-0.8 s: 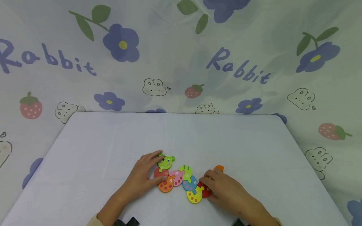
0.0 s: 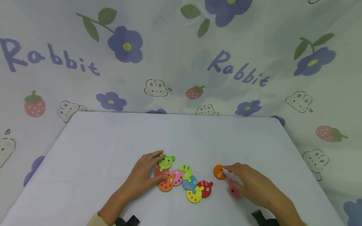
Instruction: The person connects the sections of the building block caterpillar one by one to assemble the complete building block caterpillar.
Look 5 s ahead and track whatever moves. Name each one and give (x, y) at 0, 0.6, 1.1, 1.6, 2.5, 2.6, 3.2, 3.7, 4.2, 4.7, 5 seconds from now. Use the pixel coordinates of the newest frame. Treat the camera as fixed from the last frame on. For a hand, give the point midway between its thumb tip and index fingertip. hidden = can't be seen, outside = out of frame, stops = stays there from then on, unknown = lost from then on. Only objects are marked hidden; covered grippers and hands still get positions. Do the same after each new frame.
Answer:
pink dotted caterpillar piece: (235, 191) (234, 185) (232, 185) (233, 185) (226, 185) (224, 184) (215, 184) stops
right hand: (225, 182) (228, 189) (224, 189) (226, 189) (219, 188) (217, 188) (207, 187) (209, 186) (208, 189) (214, 179) (221, 179)

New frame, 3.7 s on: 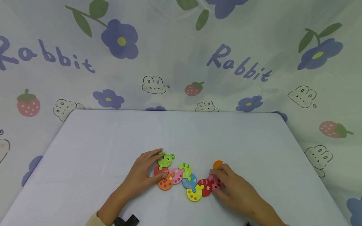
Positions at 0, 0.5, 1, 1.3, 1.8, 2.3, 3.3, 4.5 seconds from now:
multicolored block caterpillar with green head: (176, 176) (176, 176) (176, 176) (176, 176) (176, 176) (176, 176) (176, 176) (183, 169)
red striped caterpillar piece: (205, 187) (205, 187) (205, 187) (205, 187) (205, 187) (205, 187) (205, 187) (211, 169)
pink dotted caterpillar piece: (215, 181) (215, 183) (214, 184) (214, 184) (214, 184) (214, 184) (214, 184) (218, 163)
orange caterpillar tail piece: (219, 167) (219, 167) (218, 167) (226, 172) (230, 184) (230, 193) (218, 196) (226, 171)
right hand: (209, 185) (208, 188) (214, 178) (221, 178) (225, 190) (224, 199) (214, 202) (221, 176)

